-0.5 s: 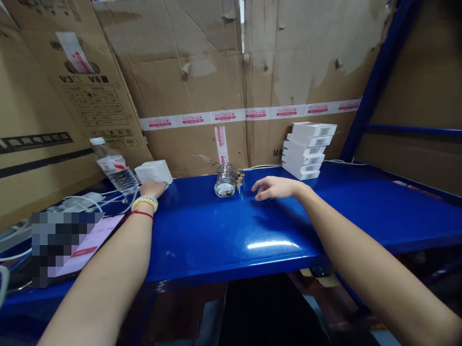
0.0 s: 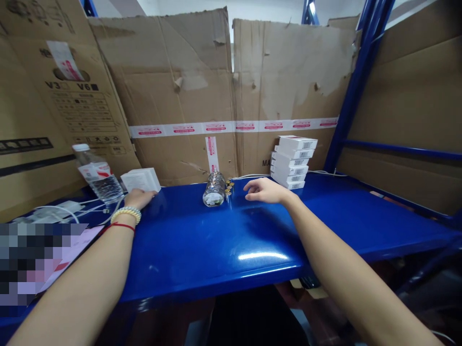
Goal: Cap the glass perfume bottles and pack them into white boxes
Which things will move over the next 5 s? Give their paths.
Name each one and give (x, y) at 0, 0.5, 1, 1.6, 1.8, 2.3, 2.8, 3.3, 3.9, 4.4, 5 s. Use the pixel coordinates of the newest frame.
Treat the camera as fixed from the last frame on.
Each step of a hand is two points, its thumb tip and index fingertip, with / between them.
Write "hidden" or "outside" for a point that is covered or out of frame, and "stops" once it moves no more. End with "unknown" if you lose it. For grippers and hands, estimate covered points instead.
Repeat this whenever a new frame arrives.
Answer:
white perfume box: (298, 143) (298, 143) (295, 144) (212, 160) (202, 164) (173, 187) (178, 191) (174, 187) (143, 189) (164, 188) (162, 191)
left hand: (158, 191)/(150, 198) (168, 185)/(158, 186) (197, 184)/(194, 180) (210, 179)/(202, 161) (201, 173)/(197, 163) (177, 187)/(169, 178) (187, 177)/(187, 171) (171, 174)/(154, 164) (148, 167)/(160, 172) (139, 166)/(155, 173) (148, 169)/(138, 167)
right hand: (246, 198)/(243, 193) (296, 156)/(300, 153) (291, 144)/(312, 135) (236, 156)/(229, 156) (230, 166)/(220, 177) (230, 201)/(225, 192) stops

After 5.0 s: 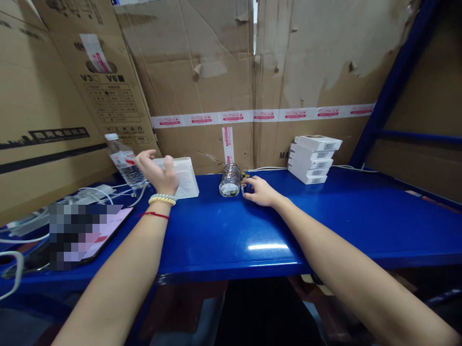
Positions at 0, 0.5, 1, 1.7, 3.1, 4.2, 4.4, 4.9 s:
round glass perfume bottle: (230, 188) (230, 189) (230, 189) (230, 188) (235, 194) (234, 196) (234, 196) (241, 198)
small gold spray pump with tube: hidden hidden hidden (251, 187) (252, 195) (249, 205) (247, 207) (242, 185)
left hand: (169, 158)/(161, 155) (230, 183)/(227, 175) (226, 187)/(227, 174) (232, 191)/(223, 181) (240, 200)/(239, 189) (235, 204)/(238, 192) (236, 204)/(237, 192) (244, 205)/(242, 198)
right hand: (245, 195)/(241, 183) (243, 198)/(240, 179) (247, 193)/(247, 184) (250, 192)/(249, 185) (253, 202)/(249, 194) (252, 203)/(251, 199) (249, 209)/(250, 208) (244, 185)/(244, 181)

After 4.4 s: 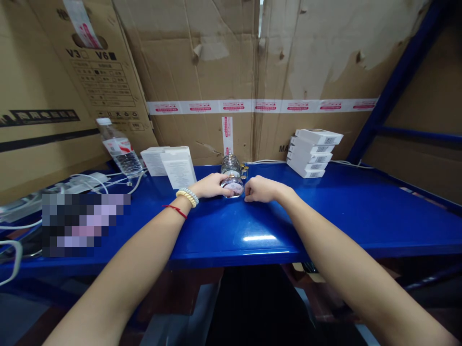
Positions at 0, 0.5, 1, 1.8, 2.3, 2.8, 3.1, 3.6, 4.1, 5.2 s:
round glass perfume bottle: (232, 187) (239, 189) (242, 191) (242, 191) (242, 191) (242, 191) (242, 191) (242, 191) (242, 189) (250, 192)
small gold spray pump with tube: (245, 198) (241, 176) (242, 176) (241, 177) (241, 178) (242, 177) (242, 178) (242, 177) (242, 176) (248, 178)
left hand: (234, 195)/(235, 184) (242, 196)/(240, 190) (245, 198)/(246, 189) (245, 198)/(248, 186) (244, 198)/(243, 190) (244, 199)/(242, 190) (244, 199)/(244, 189) (244, 199)/(246, 188) (247, 195)/(246, 188) (251, 198)/(251, 187)
right hand: (247, 200)/(248, 199) (243, 177)/(243, 172) (241, 179)/(237, 174) (240, 179)/(240, 176) (247, 177)/(241, 176) (245, 178)/(238, 173) (246, 178)/(237, 175) (246, 180)/(239, 176) (244, 182)/(240, 175) (249, 178)/(250, 178)

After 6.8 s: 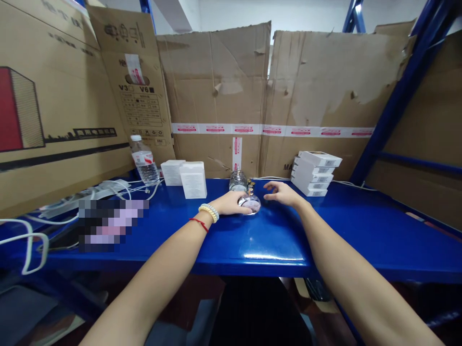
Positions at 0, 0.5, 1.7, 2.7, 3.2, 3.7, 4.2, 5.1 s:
white perfume box: (193, 181) (193, 181) (196, 178) (248, 180) (251, 191) (250, 199) stops
round glass perfume bottle: (249, 205) (250, 203) (261, 201) hidden hidden hidden hidden (282, 190)
gold perfume cap: hidden (265, 190) (262, 187) hidden hidden hidden hidden (288, 178)
left hand: (252, 212)/(250, 203) (252, 209)/(244, 208) (206, 165)/(192, 158) (253, 191)/(245, 166) (263, 201)/(243, 178) (259, 201)/(244, 180) (250, 187)/(244, 184) (253, 194)/(249, 183)
right hand: (264, 196)/(264, 188) (263, 194)/(263, 186) (264, 199)/(260, 180) (263, 178)/(261, 178) (260, 183)/(259, 182) (259, 195)/(259, 188) (266, 194)/(262, 182) (282, 187)/(285, 187)

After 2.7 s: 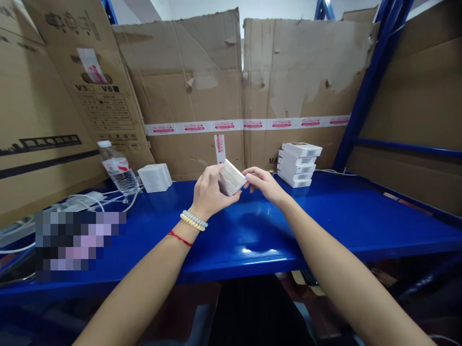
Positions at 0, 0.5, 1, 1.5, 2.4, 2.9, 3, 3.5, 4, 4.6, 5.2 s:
white perfume box: (231, 179) (236, 190) (235, 198) (238, 198) (238, 200) (238, 209) (238, 209) (242, 209) (244, 204) stops
round glass perfume bottle: hidden hidden hidden hidden (268, 186) (247, 181) (244, 184) hidden hidden hidden hidden
gold perfume cap: hidden hidden hidden hidden (273, 172) (252, 164) (247, 167) (247, 183) (244, 181) hidden hidden
left hand: (236, 190)/(223, 165) (248, 200)/(225, 177) (244, 200)/(226, 180) (232, 186)/(227, 184) (236, 194)/(233, 182) (243, 194)/(239, 186) (243, 194)/(238, 186) (245, 191)/(242, 191) (243, 195)/(236, 183) (242, 202)/(234, 187) (233, 190)/(235, 187)
right hand: (244, 176)/(243, 176) (241, 181)/(242, 180) (241, 194)/(241, 186) (248, 192)/(244, 180) (267, 182)/(271, 182) (249, 177)/(252, 162) (246, 181)/(249, 160) (246, 187)/(248, 182) (246, 184)/(243, 179) (243, 195)/(238, 191) (262, 174)/(256, 173)

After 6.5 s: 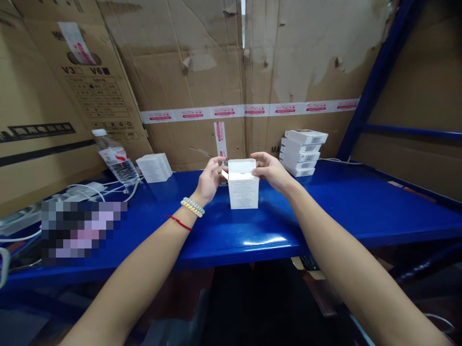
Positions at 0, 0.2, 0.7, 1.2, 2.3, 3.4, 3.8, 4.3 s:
white perfume box: (243, 189) (243, 189) (244, 191) (243, 191) (244, 192) (234, 193) (189, 185) (154, 177)
left hand: (220, 164)/(225, 160) (228, 168)/(226, 161) (237, 177)/(236, 173) (236, 176)/(235, 173) (238, 187)/(235, 181) (229, 194)/(234, 179) (185, 182)/(185, 170) (152, 176)/(141, 168)
right hand: (253, 173)/(252, 157) (252, 174)/(249, 160) (249, 174)/(245, 171) (248, 177)/(246, 173) (250, 171)/(246, 177) (245, 168)/(243, 172) stops

